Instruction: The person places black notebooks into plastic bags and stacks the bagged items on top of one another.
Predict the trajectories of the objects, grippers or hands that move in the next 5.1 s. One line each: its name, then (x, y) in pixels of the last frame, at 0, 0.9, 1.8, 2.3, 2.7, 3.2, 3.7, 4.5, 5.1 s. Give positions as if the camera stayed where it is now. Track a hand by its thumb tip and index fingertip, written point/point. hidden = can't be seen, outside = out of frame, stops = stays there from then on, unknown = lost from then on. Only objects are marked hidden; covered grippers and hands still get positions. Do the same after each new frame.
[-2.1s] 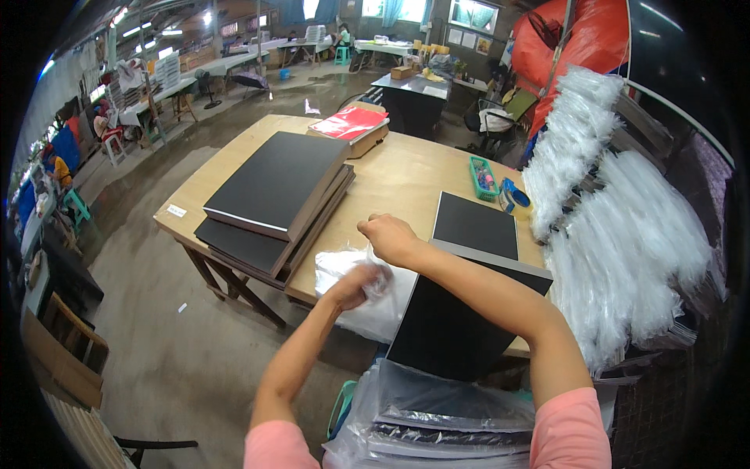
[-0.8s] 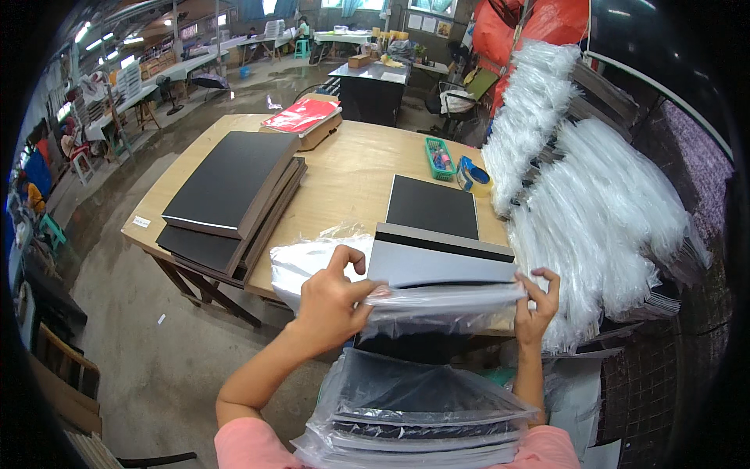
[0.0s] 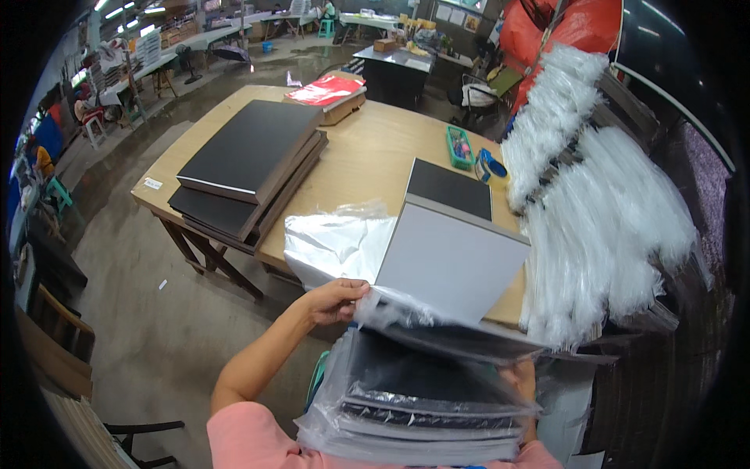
clear plastic bag: (445, 331) (434, 373) (434, 373) (434, 373) (434, 373) (434, 373) (434, 373) hidden hidden
black and white sheet: (445, 338) (435, 376) (435, 376) (435, 376) (435, 376) (435, 376) (435, 376) hidden hidden
clear plastic bag: (337, 246) (344, 256) (334, 251) (339, 287) (415, 315) (469, 259) (448, 317) (423, 357) (423, 357)
black and white sheet: (448, 264) (448, 264) (448, 264) (448, 264) (448, 264) (450, 285) (446, 320) (423, 360) (423, 360)
clear plastic bag: hidden hidden hidden (335, 233) (335, 233) (335, 233) (335, 233) (351, 249) (341, 232)
left hand: (366, 292)/(367, 301) (304, 230)/(300, 224) (340, 210)/(319, 183) (322, 297)/(332, 308) (349, 295)/(379, 273) (403, 224)/(404, 205) (358, 302)/(359, 304) (316, 218)/(316, 211) (330, 210)/(317, 188)
right hand: (508, 356)/(495, 342) (472, 361)/(480, 355) (349, 207)/(344, 205) (340, 294)/(347, 296) (492, 337)/(477, 339) (536, 259)/(534, 252) (506, 341)/(497, 338) (446, 324)/(456, 309) (348, 195)/(344, 192)

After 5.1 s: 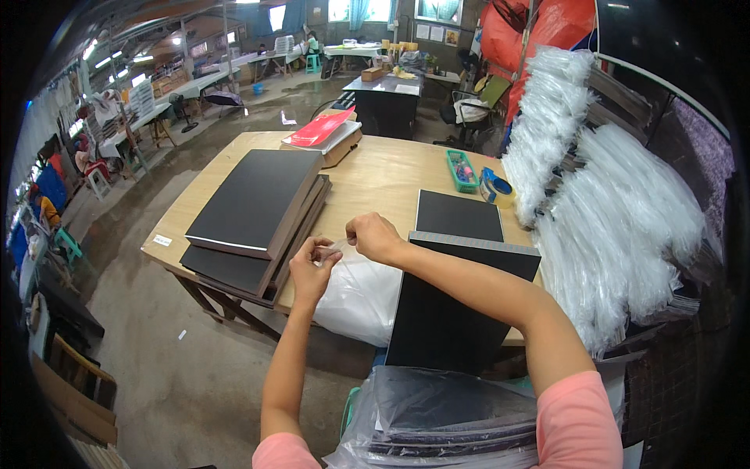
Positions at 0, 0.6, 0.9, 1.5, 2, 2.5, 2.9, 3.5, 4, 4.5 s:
clear plastic bag: (357, 293) (355, 292) (352, 293) (333, 315) (313, 339) (352, 403) (419, 379) (498, 302) (472, 356) (461, 394)
black and white sheet: (457, 311) (457, 311) (457, 311) (457, 311) (457, 311) (457, 311) (457, 311) (470, 326) (473, 349) (465, 394)
left hand: (341, 258)/(326, 238) (332, 254)/(326, 239) (333, 252)/(324, 241) (332, 234)/(337, 256) (362, 315)/(367, 324) (323, 327)/(361, 361) (316, 285)/(350, 331) (394, 292)/(424, 269) (388, 341)/(388, 347) (358, 351)/(350, 344)
right hand: (357, 241)/(353, 238) (354, 228)/(351, 224) (353, 237)/(352, 238) (367, 228)/(365, 219) (359, 306)/(361, 306) (511, 342)/(495, 338) (549, 356)/(536, 357) (554, 284)/(552, 272) (542, 358)/(527, 351) (498, 393)/(494, 389)

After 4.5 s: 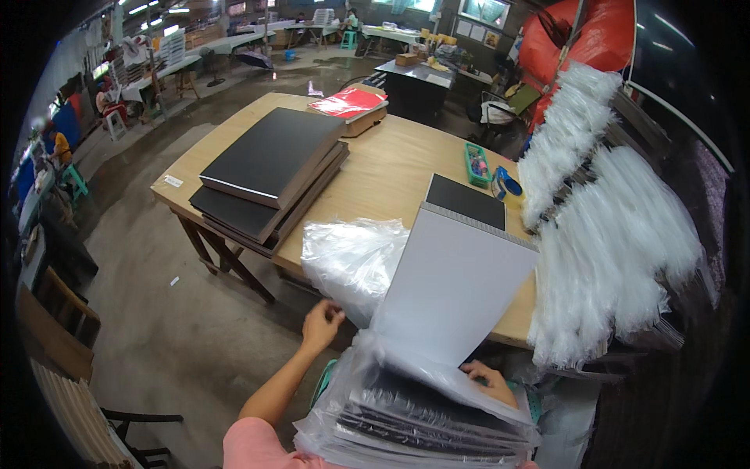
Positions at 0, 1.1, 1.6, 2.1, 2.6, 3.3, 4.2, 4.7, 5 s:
clear plastic bag: (352, 264) (359, 278) (334, 305) (435, 309) (469, 285) (432, 373) (424, 357) stops
black and white sheet: (451, 285) (451, 285) (451, 285) (451, 285) (455, 299) (432, 376) (424, 360) stops
clear plastic bag: hidden hidden (348, 233) (348, 233) (348, 233) (348, 233) (356, 255) (349, 250) (349, 251)
left hand: (342, 315)/(336, 307) (344, 215)/(347, 216) (254, 286)/(290, 281) (342, 271)/(384, 271) (404, 265)/(410, 261) (349, 331)/(344, 336) (351, 214)/(342, 216) (356, 207)/(348, 187) (343, 213)/(339, 207)
right hand: (472, 381)/(469, 378) (364, 227)/(361, 212) (439, 359)/(433, 358) (518, 331)/(512, 331) (550, 293)/(545, 289) (464, 366)/(458, 367) (375, 219)/(367, 201) (367, 197)/(366, 193) (372, 186)/(371, 181)

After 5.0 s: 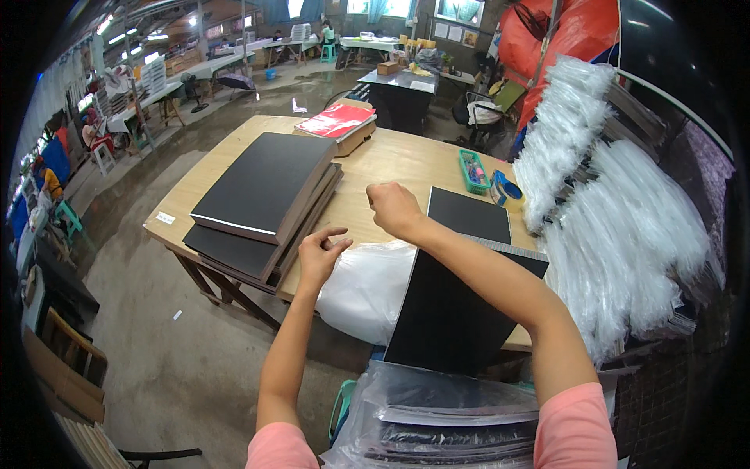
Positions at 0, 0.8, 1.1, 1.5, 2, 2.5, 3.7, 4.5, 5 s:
clear plastic bag: (363, 291) (367, 289) (371, 305) (459, 338) (468, 333) (499, 291) (463, 386) (468, 394) (468, 394)
black and white sheet: (457, 311) (457, 311) (457, 311) (457, 311) (457, 311) (474, 319) (462, 386) (468, 395) (468, 395)
clear plastic bag: hidden hidden hidden hidden hidden hidden (360, 289) (362, 292) (370, 301)
left hand: (348, 243)/(343, 236) (353, 229)/(366, 237) (359, 310)/(357, 319) (363, 361)/(381, 356) (340, 250)/(369, 274) (425, 260)/(421, 231) (323, 314)/(315, 310) (322, 266)/(315, 263) (358, 246)/(345, 230)
right hand: (375, 211)/(374, 206) (370, 221)/(365, 219) (352, 292)/(355, 299) (515, 310)/(503, 329) (546, 357)/(517, 382) (552, 287)/(551, 277) (478, 394)/(475, 388) (521, 337)/(524, 327) (365, 241)/(363, 234)

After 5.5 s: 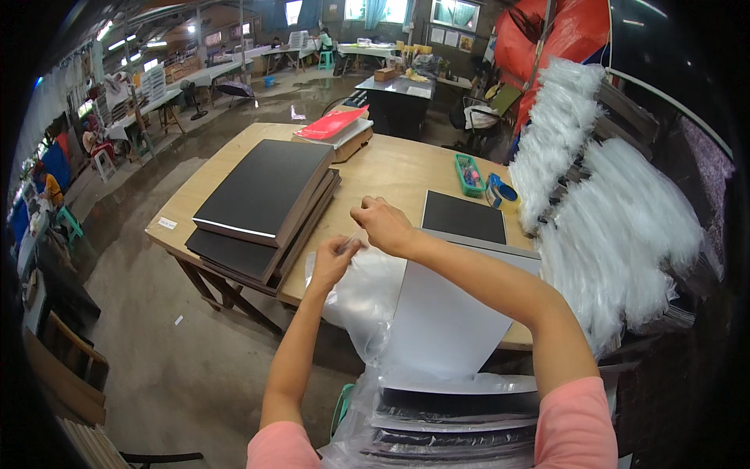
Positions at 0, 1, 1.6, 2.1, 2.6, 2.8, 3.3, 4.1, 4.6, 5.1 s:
clear plastic bag: (369, 299) (485, 328) (500, 318) (456, 377) (452, 385) stops
black and white sheet: (455, 311) (455, 311) (480, 339) (454, 377) (453, 388) stops
clear plastic bag: hidden (359, 269) (359, 269) (359, 269) (359, 269) (371, 294) (362, 293) (361, 292) (362, 295) (370, 298)
left hand: (357, 238)/(356, 229) (360, 323)/(393, 303) (410, 289)/(413, 300) (370, 355)/(374, 363) (329, 276)/(326, 271) (342, 261)/(341, 260) (342, 265)/(330, 248) (343, 255)/(338, 246) (325, 244)/(330, 267) (354, 262)/(341, 239)
right hand: (368, 229)/(360, 222) (547, 336)/(535, 332) (554, 318)/(548, 314) (478, 375)/(473, 372) (489, 378)/(492, 371) (499, 355)/(495, 341) (354, 263)/(352, 256) (364, 247)/(359, 246) (348, 271)/(351, 265) (361, 249)/(357, 247)

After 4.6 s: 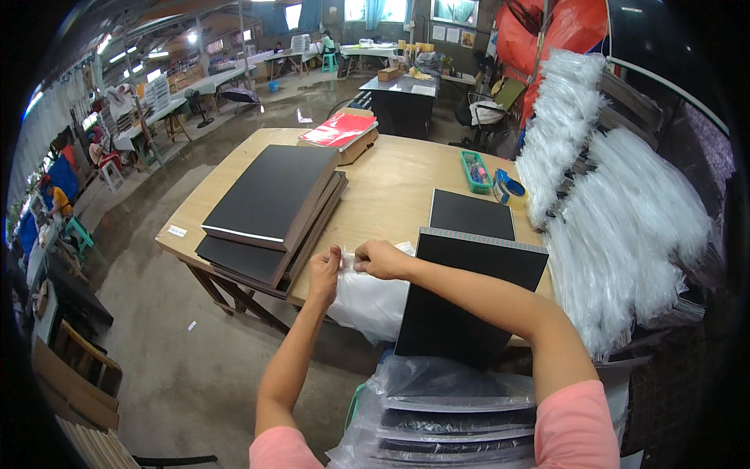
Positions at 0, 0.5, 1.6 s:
clear plastic bag: (369, 295) (376, 298) (443, 323)
left hand: (334, 245)/(339, 268) (363, 263)/(349, 240) (350, 253)/(381, 247)
right hand: (357, 271)/(360, 266) (370, 249)/(366, 248) (539, 374)/(513, 393)

